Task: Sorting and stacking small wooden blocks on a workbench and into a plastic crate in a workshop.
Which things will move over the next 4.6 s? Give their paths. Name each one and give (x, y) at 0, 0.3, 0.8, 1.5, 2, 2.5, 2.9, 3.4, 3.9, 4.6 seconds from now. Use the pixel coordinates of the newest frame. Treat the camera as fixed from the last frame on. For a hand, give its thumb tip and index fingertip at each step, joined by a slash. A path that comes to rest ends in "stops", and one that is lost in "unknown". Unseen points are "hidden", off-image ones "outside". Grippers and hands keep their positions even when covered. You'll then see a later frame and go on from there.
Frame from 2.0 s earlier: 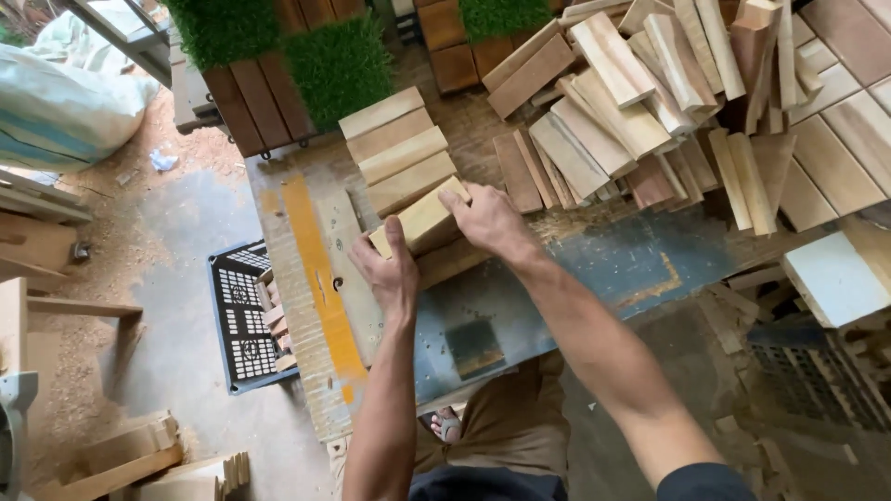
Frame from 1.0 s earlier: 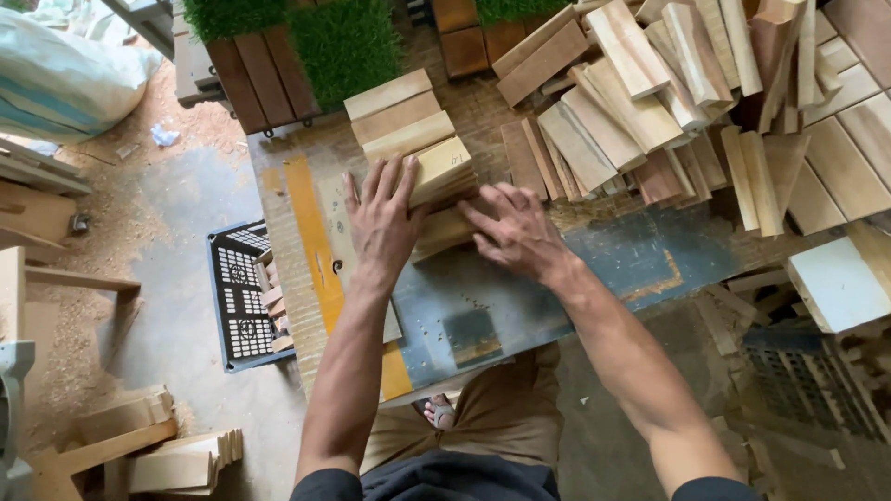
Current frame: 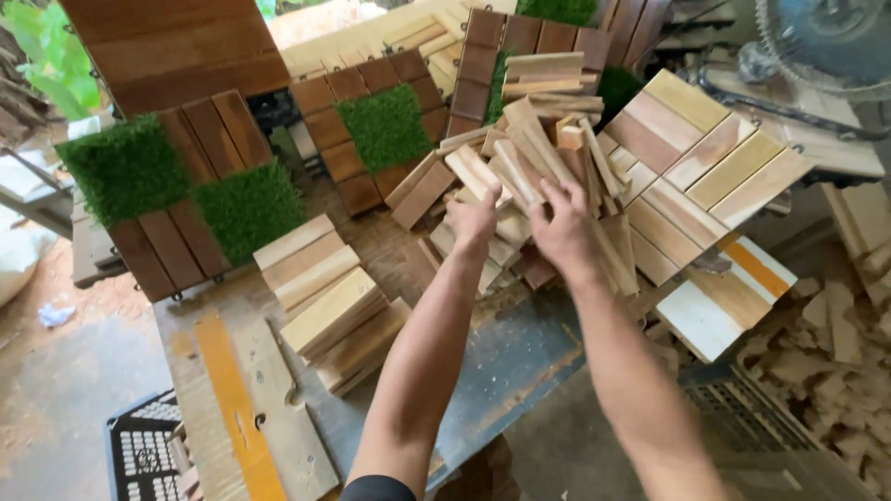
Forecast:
large bunch of mixed wooden slats: (498, 184) (497, 183) (500, 190) (496, 244) (502, 306) (497, 334) (490, 349) (481, 351) (417, 394) (382, 404)
left hand: (504, 187)/(458, 203) (509, 195)/(462, 205) (515, 210)/(495, 209) (512, 265)/(471, 259) (513, 352)/(477, 275) (508, 360)/(463, 302) (499, 384)/(466, 314) (488, 376)/(464, 326) (415, 412)/(414, 427) (408, 435)/(403, 419)
right hand: (534, 208)/(542, 182) (510, 220)/(529, 200) (506, 208)/(537, 190) (505, 271)/(536, 244) (490, 320)/(492, 289) (474, 363)/(494, 346) (482, 385)/(488, 314) (466, 381)/(475, 324) (445, 424)/(419, 374) (416, 390)/(379, 378)

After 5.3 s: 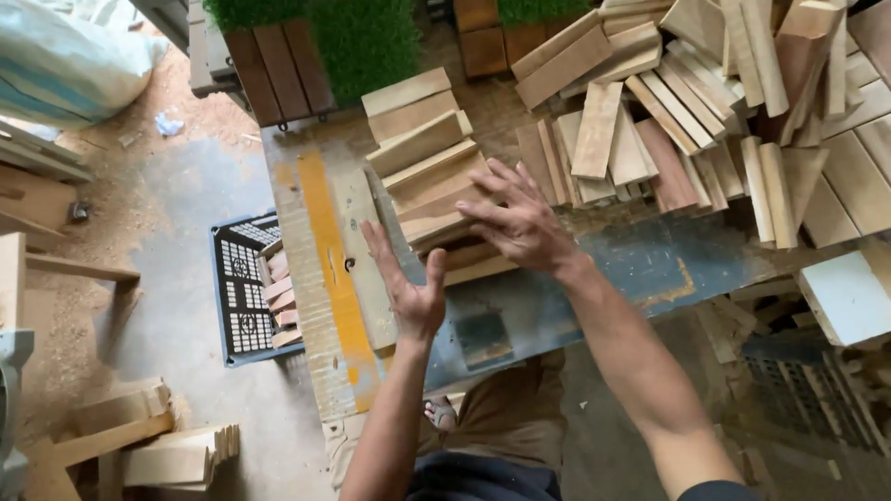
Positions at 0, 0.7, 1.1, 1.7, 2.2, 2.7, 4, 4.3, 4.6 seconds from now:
small bunch of tan wooden slats: (592, 136) (592, 136) (592, 136) (594, 160) (634, 216) (627, 224) (599, 286) (599, 292) (570, 282)
left hand: (446, 253)/(375, 222) (406, 233)/(382, 201) (498, 269)/(473, 238) (596, 180)/(529, 166) (567, 197)/(522, 180) (579, 256)/(559, 239) (623, 325)/(623, 262) (620, 322)/(618, 270) (609, 319)/(592, 260)
right hand: (468, 229)/(457, 209) (504, 207)/(498, 181) (561, 172)/(638, 127) (601, 205)/(634, 170) (628, 258)/(641, 230) (644, 243)/(639, 229) (570, 322)/(580, 275) (569, 320)/(579, 258) (563, 327)/(577, 265)

